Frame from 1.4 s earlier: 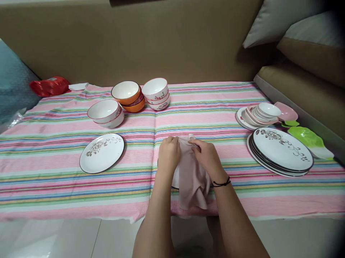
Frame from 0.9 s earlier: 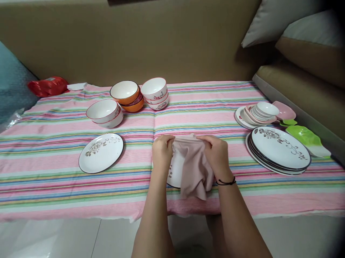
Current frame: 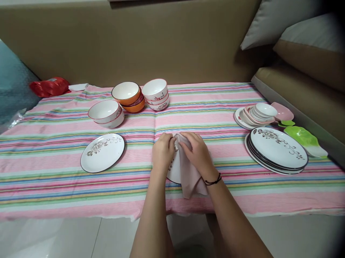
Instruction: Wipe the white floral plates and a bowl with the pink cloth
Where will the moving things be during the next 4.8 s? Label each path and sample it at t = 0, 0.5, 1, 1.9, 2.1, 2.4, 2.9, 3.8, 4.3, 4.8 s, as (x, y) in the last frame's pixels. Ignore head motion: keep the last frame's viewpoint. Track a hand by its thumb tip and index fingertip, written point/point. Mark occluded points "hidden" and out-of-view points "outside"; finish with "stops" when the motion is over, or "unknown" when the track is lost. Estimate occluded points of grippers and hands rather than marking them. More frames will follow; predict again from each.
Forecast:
pink cloth: (190, 168) (194, 172) (193, 167) (194, 160) (199, 168) (199, 168) (194, 162) (194, 168) (192, 168) (198, 174)
white floral plate: (182, 161) (182, 168) (180, 164) (181, 165) (181, 165) (182, 166) (180, 167) (182, 169) (179, 168) (175, 161)
left hand: (173, 138)/(176, 140) (183, 141)/(180, 132) (170, 140)/(175, 131) (174, 141)/(179, 137) (183, 147)/(180, 134) (185, 149)/(181, 133) (170, 155)/(177, 137) (183, 146)/(188, 136) unknown
right hand: (182, 142)/(179, 135) (188, 142)/(190, 150) (191, 144)/(189, 142) (182, 145)/(181, 137) (187, 142)/(184, 141) (187, 140)/(179, 138) (190, 148)/(185, 141) (189, 143)/(190, 149) (188, 144)/(191, 151) (190, 142)/(189, 145)

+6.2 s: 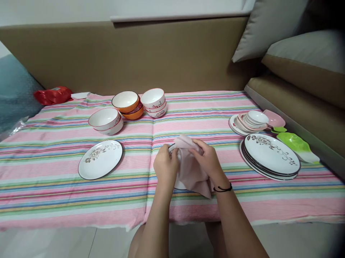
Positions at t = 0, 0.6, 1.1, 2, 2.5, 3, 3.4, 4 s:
pink cloth: (192, 168) (188, 159) (180, 158) (184, 158) (185, 165) (185, 165) (184, 169) (178, 156)
white floral plate: (182, 167) (180, 166) (175, 162) (173, 167) (176, 169) (177, 168) (178, 172) (176, 163)
left hand: (175, 150)/(174, 152) (166, 153)/(168, 156) (157, 150)/(159, 146) (162, 150)/(162, 147) (170, 153)/(170, 155) (174, 152)/(173, 152) (178, 151)/(178, 143) (159, 143)/(159, 143)
right hand: (191, 149)/(189, 140) (205, 142)/(201, 136) (192, 154)/(191, 151) (210, 136)/(204, 133) (190, 151)/(190, 153) (190, 148)/(183, 147) (181, 151)/(176, 144) (189, 147)/(193, 153)

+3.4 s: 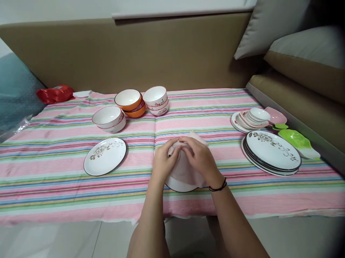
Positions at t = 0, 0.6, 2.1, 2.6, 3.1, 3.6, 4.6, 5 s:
pink cloth: (187, 165) (181, 152) (184, 146) (192, 144) (182, 142) (195, 151) (194, 156) (197, 154)
white floral plate: (182, 168) (179, 159) (184, 153) (186, 156) (181, 153) (185, 159) (179, 173) (179, 142)
left hand: (182, 147)/(182, 139) (162, 140)/(163, 139) (164, 139)/(170, 142) (168, 140)/(176, 146) (157, 141)/(165, 142) (167, 143)/(176, 148) (169, 145)/(176, 154) (165, 137)/(171, 134)
right hand: (184, 147)/(180, 140) (192, 143)/(196, 149) (172, 151)/(175, 133) (185, 143)/(191, 126) (166, 158)/(165, 140) (189, 139)/(192, 135) (187, 149)/(192, 156) (199, 136)/(196, 138)

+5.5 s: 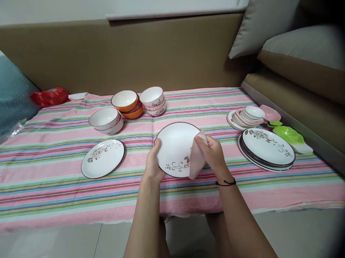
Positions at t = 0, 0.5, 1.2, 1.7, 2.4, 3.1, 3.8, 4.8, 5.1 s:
pink cloth: (197, 156) (196, 159) (194, 159) (192, 158) (180, 147) (187, 168) (185, 157) (189, 166) (189, 164)
white floral plate: (180, 150) (182, 166) (179, 157) (180, 161) (179, 151) (184, 171) (171, 152) (178, 169) (180, 166)
left hand: (160, 138)/(170, 137) (172, 147)/(182, 149) (162, 141)/(170, 141) (169, 145)/(177, 146) (162, 138)/(172, 137) (177, 144)/(186, 149) (149, 143)/(162, 139) (164, 144)/(175, 149) (167, 144)/(170, 145)
right hand: (196, 138)/(202, 147) (190, 142)/(193, 148) (191, 142)/(194, 148) (191, 141)/(184, 132) (174, 155)/(167, 145) (184, 148)/(187, 150) (190, 144)/(195, 152) (188, 146)/(183, 137) (189, 144)/(185, 140)

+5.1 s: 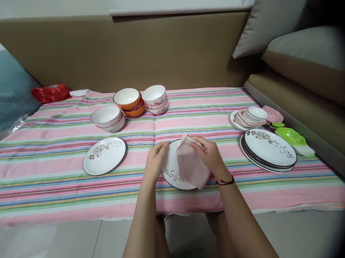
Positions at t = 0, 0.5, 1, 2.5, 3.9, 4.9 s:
pink cloth: (191, 163) (188, 166) (188, 166) (193, 150) (188, 149) (187, 148)
white floral plate: (182, 165) (181, 169) (180, 168) (184, 148) (174, 142) (174, 143)
left hand: (170, 143)/(173, 144) (185, 147)/(186, 139) (173, 144)/(177, 136) (171, 137)/(171, 150) (158, 136)/(162, 148) (159, 136)/(162, 147)
right hand: (192, 143)/(187, 139) (186, 147)/(177, 143) (186, 147)/(180, 143) (204, 135)/(203, 135) (194, 139)/(196, 144) (194, 139)/(196, 140)

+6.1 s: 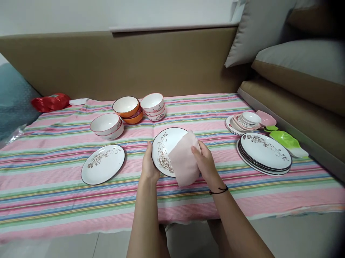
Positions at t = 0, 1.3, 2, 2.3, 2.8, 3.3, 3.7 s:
pink cloth: (185, 158) (187, 168) (180, 169) (184, 169) (186, 167) (185, 153) (187, 159)
white floral plate: (174, 153) (179, 174) (177, 174) (178, 173) (179, 172) (175, 154) (176, 163)
left hand: (152, 141)/(166, 140) (168, 150)/(176, 157) (172, 149)/(171, 163) (175, 150)/(172, 165) (167, 148)/(169, 159) (156, 143)/(161, 142) (165, 147)/(168, 149)
right hand: (192, 145)/(190, 141) (188, 149)/(197, 158) (180, 153)/(177, 147) (182, 151)/(183, 152) (189, 147)/(197, 157) (190, 146)/(190, 150) (192, 146)/(190, 150)

